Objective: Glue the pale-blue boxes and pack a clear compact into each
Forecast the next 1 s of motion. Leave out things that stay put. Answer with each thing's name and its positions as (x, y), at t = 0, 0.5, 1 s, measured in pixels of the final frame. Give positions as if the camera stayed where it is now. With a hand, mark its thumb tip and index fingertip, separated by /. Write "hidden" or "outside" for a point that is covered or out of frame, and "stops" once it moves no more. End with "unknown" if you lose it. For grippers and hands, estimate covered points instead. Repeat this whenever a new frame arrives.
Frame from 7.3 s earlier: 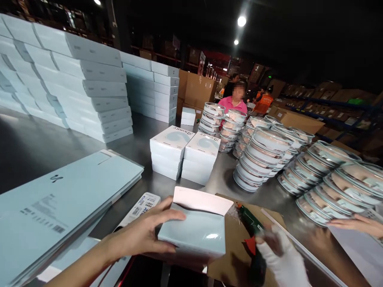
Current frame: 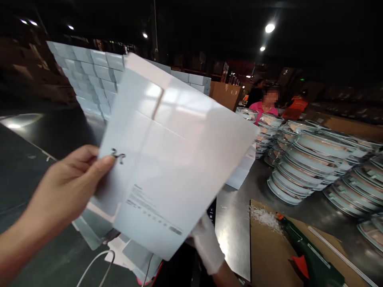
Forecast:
pale-blue box: (171, 155) (326, 196) (294, 215)
right hand: (189, 216)/(192, 200) (352, 222)/(342, 197) (327, 224)/outside

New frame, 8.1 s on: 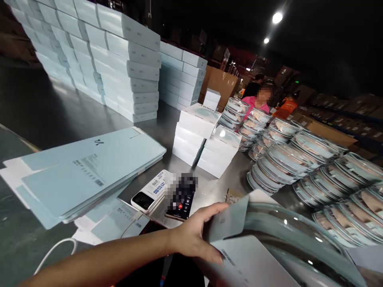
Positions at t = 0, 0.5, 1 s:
pale-blue box: (263, 255) (252, 254) (242, 253)
left hand: (226, 278)/(235, 211) (222, 274)/(231, 232) (216, 250)/(229, 234)

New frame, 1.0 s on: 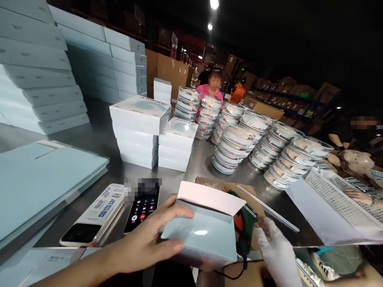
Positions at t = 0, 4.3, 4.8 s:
pale-blue box: (203, 230) (183, 122) (183, 122)
right hand: (247, 226)/(253, 221) (206, 211)/(219, 201) (230, 220)/(222, 221)

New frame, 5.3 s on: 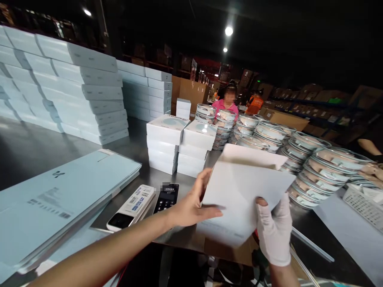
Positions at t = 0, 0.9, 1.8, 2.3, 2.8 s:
pale-blue box: (242, 195) (213, 273) (201, 258) (199, 258) (196, 271)
green hot glue gun: hidden (268, 231) hidden hidden (278, 243)
left hand: (226, 208)/(218, 168) outside/(200, 253) (184, 281)/(195, 244) outside/(194, 252) outside/(182, 250)
right hand: (255, 198)/(274, 177) (264, 239)/(273, 252) unknown

